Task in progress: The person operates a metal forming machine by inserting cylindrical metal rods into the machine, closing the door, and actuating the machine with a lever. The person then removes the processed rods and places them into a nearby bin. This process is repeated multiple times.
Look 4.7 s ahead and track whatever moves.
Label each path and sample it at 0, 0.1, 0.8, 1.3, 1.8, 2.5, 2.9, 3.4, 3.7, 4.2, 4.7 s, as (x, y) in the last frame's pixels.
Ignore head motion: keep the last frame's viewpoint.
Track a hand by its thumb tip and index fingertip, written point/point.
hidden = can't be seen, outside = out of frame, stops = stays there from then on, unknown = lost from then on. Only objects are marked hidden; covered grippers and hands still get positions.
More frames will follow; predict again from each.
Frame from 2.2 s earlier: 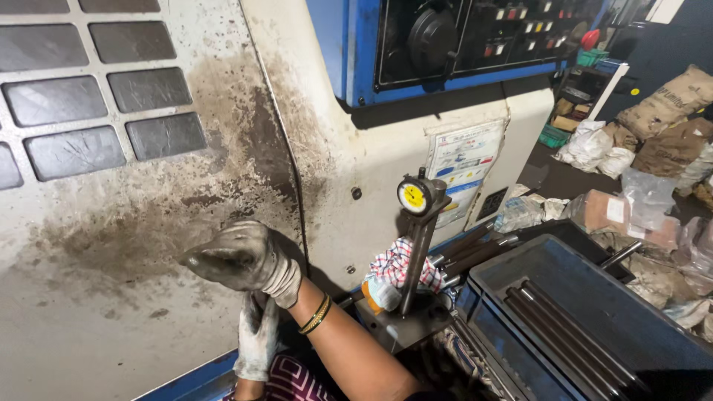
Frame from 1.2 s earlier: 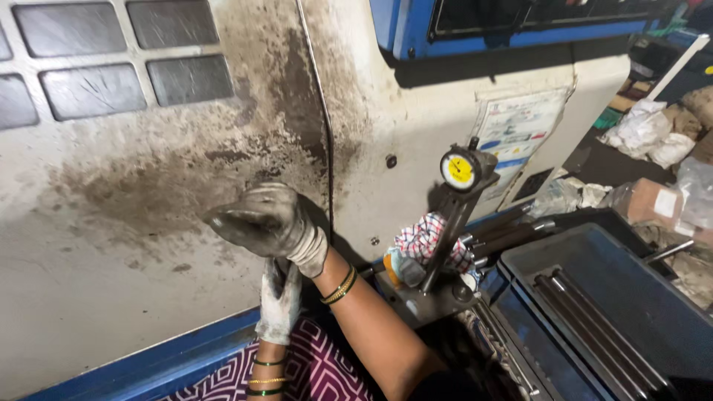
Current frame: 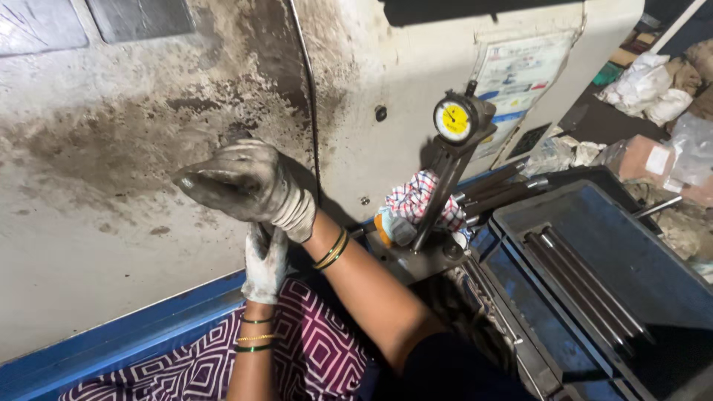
dirty striped rag: (475, 314) (475, 314) (475, 314) (475, 314) (462, 303) (429, 277) (424, 287) (430, 313) (448, 318) (440, 309) (446, 301)
left hand: (282, 229)/(273, 211) (283, 229)/(273, 211) (283, 221)/(270, 204) (325, 261)/(307, 250) (350, 261)/(358, 254) (350, 270)/(360, 264) stops
right hand: (193, 193)/(186, 168) (208, 209)/(197, 180) (469, 281)/(467, 263) (432, 293)/(442, 266) (461, 284)/(463, 283) (408, 263)/(398, 248) (408, 272)/(390, 265) (412, 293)/(393, 285) (450, 296)/(426, 281) (436, 308)/(430, 282) (443, 313)/(452, 279)

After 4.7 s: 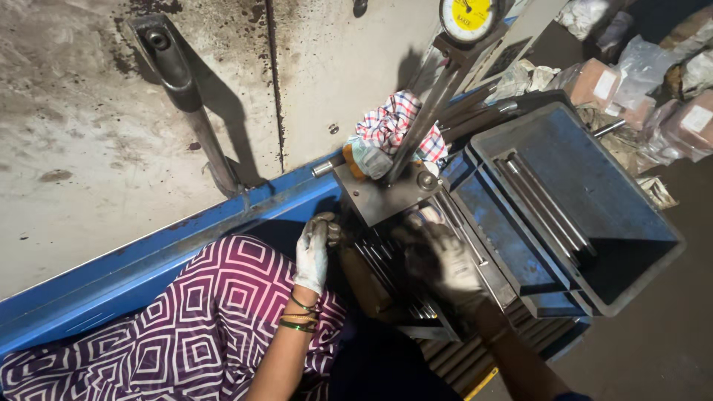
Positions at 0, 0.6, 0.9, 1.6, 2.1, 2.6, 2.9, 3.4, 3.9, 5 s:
left hand: (322, 223)/(331, 217) (322, 224)/(331, 218) (323, 225)/(332, 218) (324, 227)/(332, 220) (298, 230)/(320, 221) (252, 240)/(295, 209) (247, 243)/(295, 208) (251, 242)/(298, 209) (252, 241)/(300, 209) (249, 240)/(294, 206)
right hand: (418, 261)/(428, 227) (448, 233)/(445, 224) (486, 207)/(487, 197) (419, 230)/(420, 212) (372, 219)/(354, 219) (356, 231)/(342, 223) (342, 238)/(339, 213) (324, 245)/(335, 205) (327, 243)/(335, 205) (321, 252)/(323, 221)

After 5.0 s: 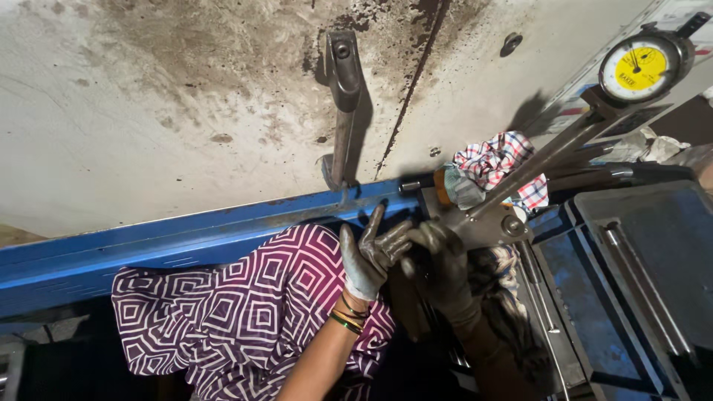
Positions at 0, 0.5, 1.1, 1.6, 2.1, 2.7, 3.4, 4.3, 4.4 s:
left hand: (340, 226)/(383, 205) (342, 227)/(379, 205) (340, 226)/(379, 206) (338, 227)/(378, 207) (337, 226)/(381, 208) (335, 225)/(383, 207) (341, 228)/(391, 215) (342, 229)/(402, 225) (342, 228)/(402, 225)
right hand: (405, 256)/(418, 227) (406, 253)/(424, 223) (407, 251)/(425, 223) (396, 260)/(415, 228) (400, 260)/(415, 231) (403, 257)/(407, 233) (387, 261)/(407, 225) (399, 251)/(423, 217) (400, 251)/(422, 216)

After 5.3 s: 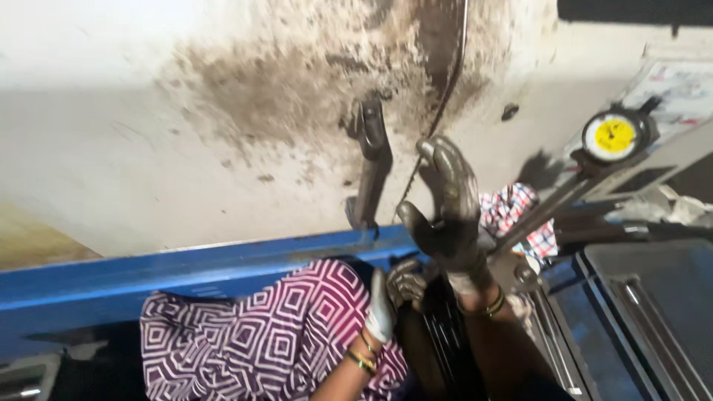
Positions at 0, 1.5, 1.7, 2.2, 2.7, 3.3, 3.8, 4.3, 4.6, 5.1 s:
left hand: (375, 266)/(416, 261) (313, 124)/(313, 78) (337, 152)/(340, 102) (380, 194)/(354, 155) (374, 189)/(353, 154) (379, 183)/(350, 155) stops
right hand: (400, 205)/(437, 149) (355, 161)/(343, 145) (362, 171)/(345, 157) (368, 152)/(345, 147) (370, 153)/(348, 145) (354, 150)/(340, 142) (358, 143)/(345, 142) (361, 141)/(349, 142) (361, 141)/(339, 147) (360, 139)/(343, 146)

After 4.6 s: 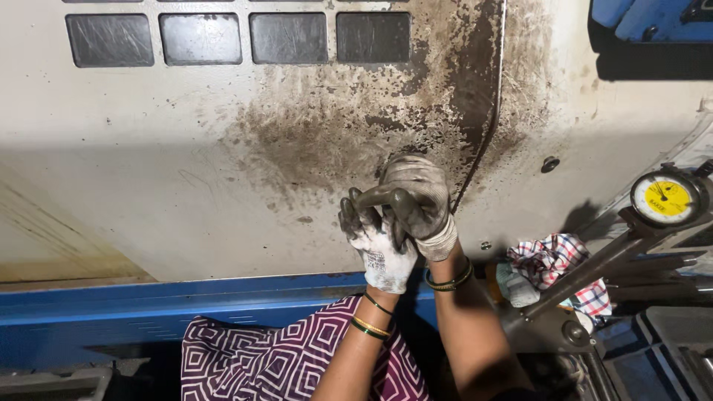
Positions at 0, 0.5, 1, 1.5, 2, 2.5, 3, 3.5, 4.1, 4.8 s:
right hand: (389, 194)/(371, 195) (388, 194)/(373, 194) (388, 196)/(380, 194) (390, 194)/(380, 192) (387, 196)/(381, 190) (385, 201)/(376, 193) (386, 205)/(381, 189) (384, 203)/(371, 197) (385, 200)/(376, 200) (383, 205)/(365, 208)

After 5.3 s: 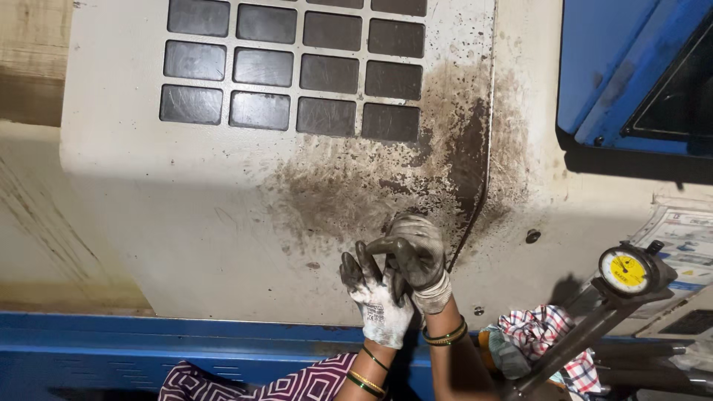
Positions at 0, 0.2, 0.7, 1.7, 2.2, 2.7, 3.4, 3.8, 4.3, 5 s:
right hand: (394, 240)/(373, 245) (394, 240)/(375, 243) (394, 239)/(375, 245) (398, 232)/(384, 234) (396, 229)/(377, 236) (395, 233)/(380, 239) (396, 230)/(379, 233) (394, 228)/(377, 237) (394, 228)/(377, 235) (394, 232)/(384, 231)

